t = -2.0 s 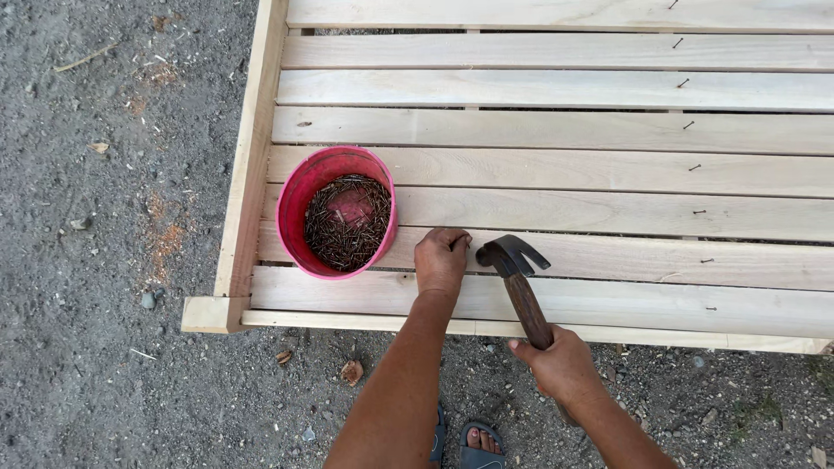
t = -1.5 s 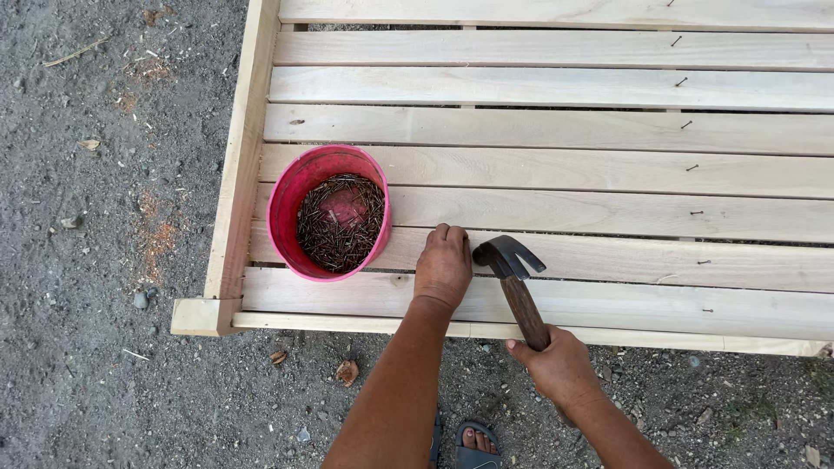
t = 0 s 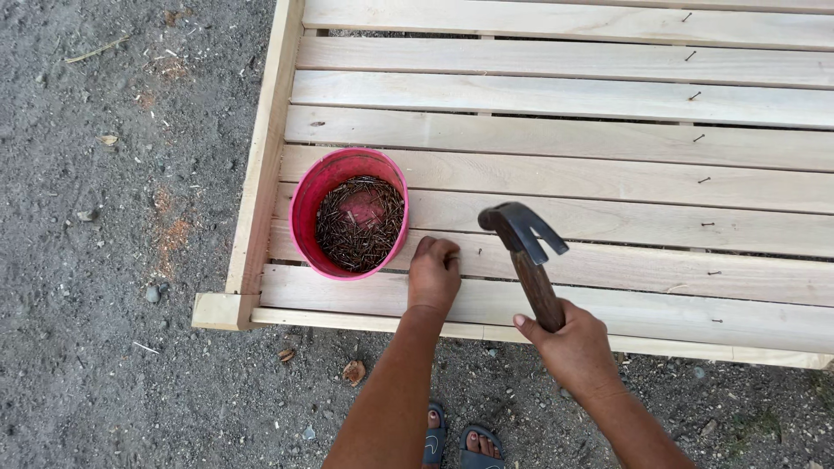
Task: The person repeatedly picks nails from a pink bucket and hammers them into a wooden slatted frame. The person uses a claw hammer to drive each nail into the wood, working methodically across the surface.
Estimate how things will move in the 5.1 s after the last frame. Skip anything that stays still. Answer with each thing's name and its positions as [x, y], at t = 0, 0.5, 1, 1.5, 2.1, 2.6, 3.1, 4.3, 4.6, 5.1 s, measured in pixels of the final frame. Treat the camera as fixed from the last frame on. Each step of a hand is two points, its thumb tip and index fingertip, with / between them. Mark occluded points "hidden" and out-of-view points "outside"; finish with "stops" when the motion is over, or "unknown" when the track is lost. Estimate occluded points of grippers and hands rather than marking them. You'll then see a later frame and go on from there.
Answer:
claw hammer: [530, 267] [532, 272] [521, 282] [520, 277] [529, 276] [537, 286] [536, 286] [535, 316] [532, 322] [525, 339]
small metal nail: hidden hidden hidden hidden hidden [379, 218] [383, 215] [477, 301] stops
left hand: [455, 261]/[458, 252] [453, 266]/[461, 252] [460, 255]/[466, 242] [379, 235]/[376, 226] [379, 215]/[381, 206] [382, 216]/[380, 214] [384, 216]/[387, 205] [479, 299]/[477, 296] [478, 300]/[477, 298] [468, 300]/[473, 288]
right hand: [515, 322]/[533, 336] [520, 320]/[538, 324] [518, 329]/[532, 328] [510, 326]/[529, 330] [513, 325]/[532, 338] [525, 338]/[542, 348] [524, 339]/[542, 356] [525, 369]/[542, 385] [520, 375]/[539, 391] [522, 389]/[537, 396]

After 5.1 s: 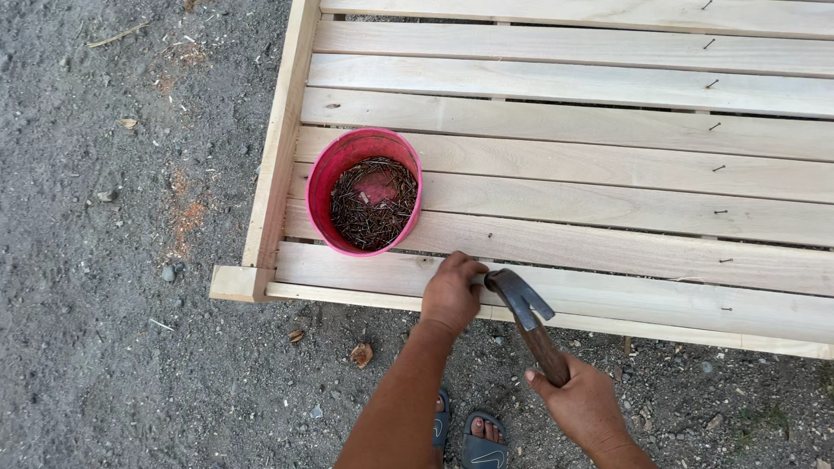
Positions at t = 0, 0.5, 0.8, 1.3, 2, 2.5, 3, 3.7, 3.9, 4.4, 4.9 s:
claw hammer: [532, 326] [532, 310] [528, 316] [532, 316] [532, 293] [531, 296] [531, 297] [547, 254] [541, 242] [541, 252] [539, 253]
small metal nail: hidden hidden hidden hidden hidden hidden [392, 210] [431, 156] [494, 175] [487, 195] [488, 197]
left hand: [476, 286]/[481, 274] [458, 278]/[468, 275] [462, 280]/[469, 275] [462, 260]/[469, 255] [403, 223]/[403, 216] [397, 226]/[392, 205] [395, 214]/[397, 207] [430, 167]/[430, 158] [486, 191]/[487, 185] [484, 206]/[486, 204] [484, 209]/[485, 205]
right hand: [527, 374]/[542, 382] [524, 363]/[541, 372] [519, 370]/[535, 376] [519, 370]/[533, 381] [521, 344]/[539, 357] [521, 346]/[537, 356] [521, 347]/[536, 356] [530, 308]/[546, 323] [528, 295]/[544, 315] [527, 304]/[545, 324] [525, 306]/[541, 325]

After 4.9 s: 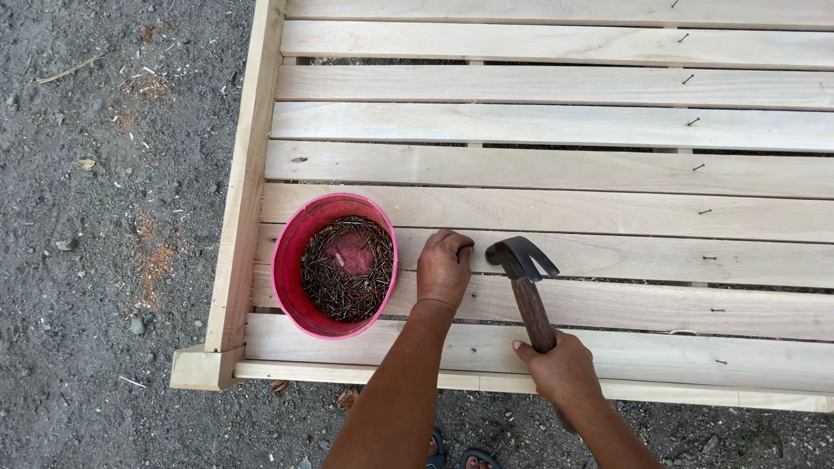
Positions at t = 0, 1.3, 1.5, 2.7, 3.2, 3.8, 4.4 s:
claw hammer: [526, 289] [522, 279] [528, 283] [514, 287] [520, 264] stops
pink bucket of nails: [335, 266] [335, 266] [335, 266] [335, 266] [346, 263] [346, 203] [349, 211]
left hand: [468, 247]/[469, 243] [456, 250]/[461, 247] [454, 252]/[460, 250] [466, 260]/[472, 252] [387, 225]/[377, 219] [390, 212]/[392, 198] [385, 229]/[378, 223]
right hand: [516, 345]/[533, 364] [507, 333]/[522, 352] [504, 333]/[518, 353] [494, 340]/[510, 356] [505, 310]/[519, 326] [516, 309]/[528, 317] [510, 312]/[520, 330]

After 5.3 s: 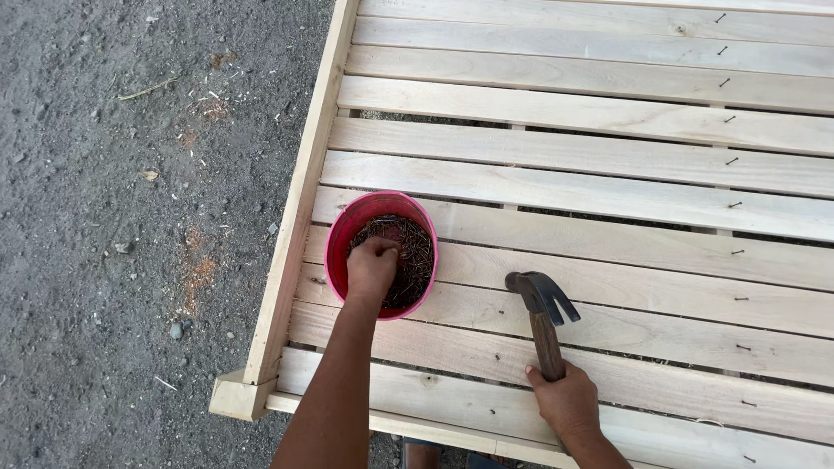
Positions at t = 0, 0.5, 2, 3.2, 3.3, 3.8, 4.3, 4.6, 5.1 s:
claw hammer: [542, 322] [545, 325] [546, 327] [558, 321] [559, 321] [555, 317] [544, 310] [563, 300] [545, 316]
small metal nail: hidden hidden [398, 236] [503, 267] stops
left hand: [392, 252]/[396, 248] [411, 273]/[408, 269] [393, 244]/[397, 236] [503, 269]/[504, 267] [502, 267]/[504, 264] [504, 275]/[506, 270] [498, 273]/[499, 267] [488, 274]/[489, 272] [488, 271]/[491, 269]
right hand: [527, 367]/[538, 387] [530, 372]/[540, 387] [527, 371]/[542, 395] [543, 363]/[555, 381] [544, 363]/[556, 381] [539, 362]/[554, 384] [529, 356]/[546, 373] [533, 338]/[549, 361] [526, 360]/[539, 367]

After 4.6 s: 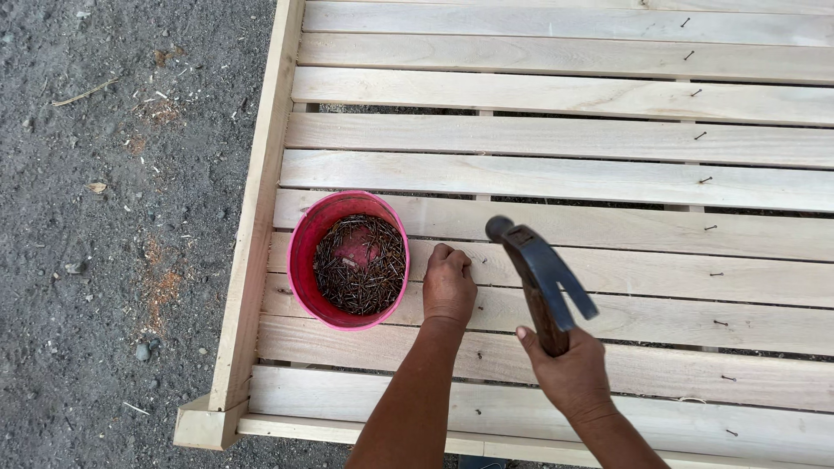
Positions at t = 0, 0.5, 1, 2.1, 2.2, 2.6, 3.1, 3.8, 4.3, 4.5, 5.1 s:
claw hammer: [542, 287] [526, 304] [521, 289] [540, 272] [539, 272] [537, 271] [538, 272] [538, 279] [534, 286] [532, 287] [529, 263]
small metal nail: hidden hidden hidden hidden hidden hidden [383, 250] [409, 162] [482, 215] stops
left hand: [466, 266]/[468, 264] [467, 263]/[469, 260] [468, 264]/[472, 254] [391, 271]/[387, 247] [396, 279]/[391, 255] [393, 271]/[388, 264] [386, 251]/[388, 245] [411, 176]/[413, 170] [482, 223]/[483, 220] [479, 223]/[481, 222] [480, 230]/[484, 225]
right hand: [515, 328]/[533, 350] [510, 349]/[524, 355] [506, 339]/[519, 356] [522, 319]/[533, 339] [522, 321]/[532, 340] [521, 319]/[532, 337] [522, 320]/[534, 338] [522, 324]/[534, 346] [519, 331]/[530, 349] [517, 332]/[530, 352] [511, 312]/[526, 333]

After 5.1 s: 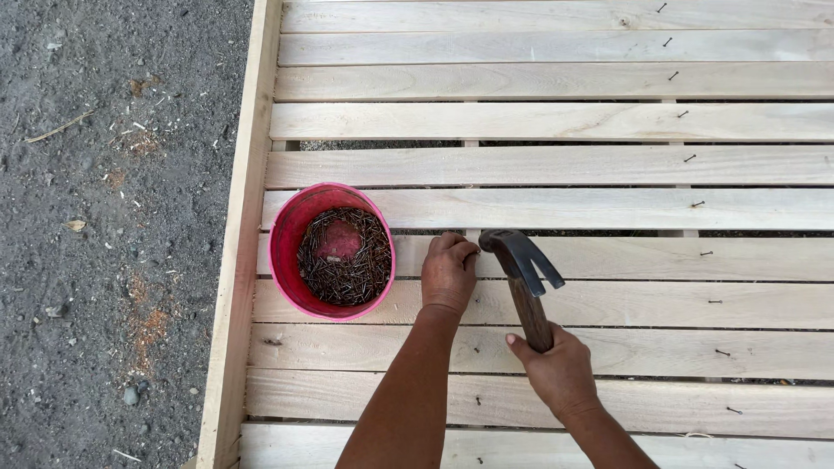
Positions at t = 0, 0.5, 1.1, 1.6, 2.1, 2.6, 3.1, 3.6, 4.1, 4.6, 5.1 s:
claw hammer: [524, 288] [522, 281] [536, 283] [526, 291] [537, 255] [541, 245] [543, 248] [538, 245] stops
pink bucket of nails: [332, 251] [332, 251] [332, 251] [332, 251] [345, 254] [350, 191] stops
left hand: [472, 255]/[476, 250] [455, 256]/[459, 255] [450, 260]/[452, 256] [459, 260]/[456, 247] [383, 225]/[374, 214] [402, 210]/[384, 162] [397, 207]/[393, 184] [378, 208]/[380, 203] [390, 218]/[382, 212] [371, 194]/[375, 195] [376, 209]/[379, 196]
right hand: [508, 340]/[525, 360] [513, 332]/[530, 347] [513, 325]/[539, 343] [514, 331]/[528, 337] [517, 303]/[532, 319] [523, 289]/[536, 308] [528, 293]/[536, 312] [525, 290]/[534, 308] stops

